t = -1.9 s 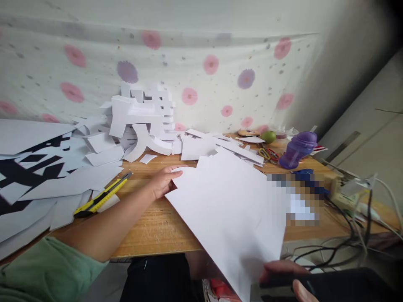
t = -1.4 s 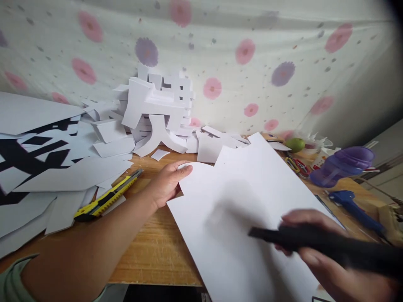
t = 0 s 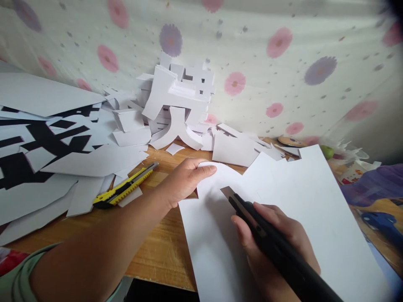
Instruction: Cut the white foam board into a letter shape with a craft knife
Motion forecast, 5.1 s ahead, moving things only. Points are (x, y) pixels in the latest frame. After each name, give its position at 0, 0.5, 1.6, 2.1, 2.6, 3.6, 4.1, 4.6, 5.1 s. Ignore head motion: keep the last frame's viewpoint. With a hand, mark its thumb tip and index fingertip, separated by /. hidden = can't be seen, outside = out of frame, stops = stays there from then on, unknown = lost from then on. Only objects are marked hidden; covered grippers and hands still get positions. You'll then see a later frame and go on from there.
large white foam board: (277, 220) (276, 214) (274, 216) (272, 215) (273, 217) (273, 217) (267, 231) (265, 231) (264, 229)
black craft knife: (277, 247) (257, 244) (242, 248) (243, 248) (248, 253) (299, 252) (306, 157) (260, 131) (241, 122)
right hand: (230, 222)/(246, 207) (228, 222)/(246, 208) (221, 223)/(227, 217) (225, 224)/(230, 217) (231, 232)/(235, 215) (260, 231)/(267, 216) (247, 182)/(240, 173) (233, 174)/(222, 172) (232, 176)/(220, 179)

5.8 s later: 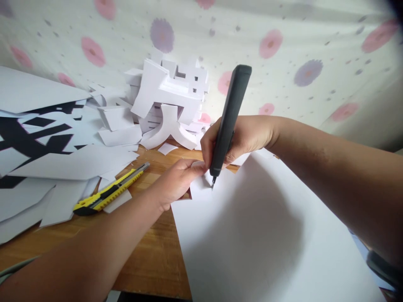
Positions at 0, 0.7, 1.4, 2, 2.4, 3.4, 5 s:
black craft knife: (229, 122) (236, 123) (321, 216) (311, 208) (314, 212) (314, 232) (324, 249)
left hand: (212, 166)/(208, 175) (214, 165)/(208, 176) (213, 167)/(215, 177) (212, 166)/(215, 176) (212, 167)/(215, 177) (213, 168)/(209, 182) (216, 169)/(216, 183)
right hand: (222, 172)/(217, 167) (224, 169)/(221, 164) (240, 196)/(242, 187) (239, 196)/(240, 189) (241, 197)/(244, 195) (248, 205)/(251, 204) (255, 214)/(258, 212)

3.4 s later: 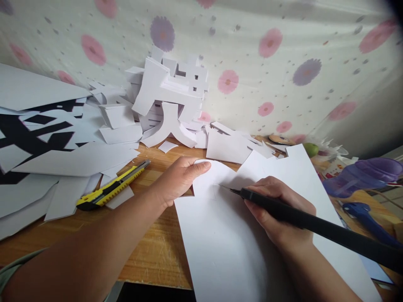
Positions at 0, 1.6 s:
black craft knife: (309, 223) (318, 239)
right hand: (246, 199)/(250, 198) (253, 208)/(256, 205)

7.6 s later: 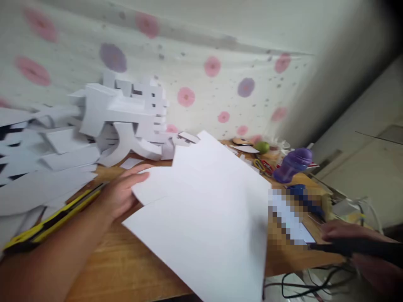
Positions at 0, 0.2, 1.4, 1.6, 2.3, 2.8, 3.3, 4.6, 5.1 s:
large white foam board: (208, 210) (205, 218) (201, 201) (199, 202) (198, 205) (200, 209) (201, 210) (207, 220) (204, 201)
black craft knife: (359, 247) (315, 230) (195, 240) (195, 245) (195, 261) (192, 273) (190, 291) outside (207, 243)
left hand: (154, 174)/(157, 169) (157, 181)/(164, 176) (163, 181)/(163, 181) (162, 181)/(163, 181) (162, 182)/(165, 184) (163, 183)/(165, 184) (163, 184)/(165, 184) (162, 184)/(163, 182) (161, 182)/(161, 185)
right hand: (342, 245)/(328, 235) (290, 224)/(282, 212) (179, 219)/(184, 208) (180, 218)/(182, 207) (183, 228)/(184, 218) (182, 245)/(184, 232) (184, 261)/(180, 252) outside (184, 214)/(189, 205)

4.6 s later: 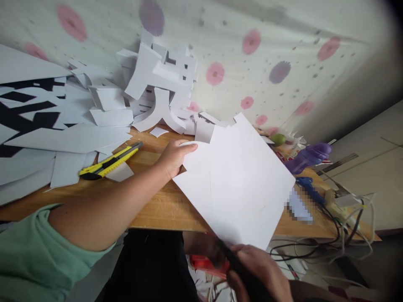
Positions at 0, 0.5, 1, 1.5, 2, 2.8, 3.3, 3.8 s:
large white foam board: (236, 180) (238, 164) (236, 162) (237, 165) (237, 170) (238, 176) (233, 171) (238, 163)
black craft knife: (246, 275) (243, 190) (236, 188) (233, 193) (232, 217) (235, 268) (271, 264) (243, 195)
left hand: (202, 146)/(199, 147) (201, 144)/(198, 148) (201, 144)/(198, 148) (201, 145)/(198, 150) (200, 146)/(197, 150) (201, 146)/(198, 146) (195, 139)/(193, 141) (200, 143)/(197, 147)
right hand: (239, 258)/(240, 250) (221, 171)/(227, 164) (219, 173)/(224, 163) (218, 177)/(220, 169) (217, 196)/(220, 187) (224, 241)/(224, 235) (251, 250)/(255, 239) (221, 171)/(226, 165)

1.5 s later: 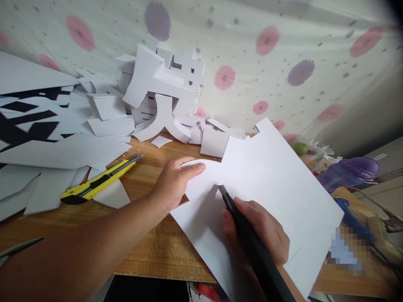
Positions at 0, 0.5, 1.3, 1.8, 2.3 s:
large white foam board: (258, 197) (259, 204) (258, 210) (252, 203) (260, 194)
black craft knife: (255, 247) (254, 288) outside outside (274, 255)
left hand: (208, 164)/(204, 170) (208, 166)/(203, 170) (208, 166)/(205, 165) (201, 158)/(198, 158) (207, 163)/(203, 167)
right hand: (230, 211)/(235, 204) (230, 239)/(234, 231) outside outside (235, 206)/(244, 198)

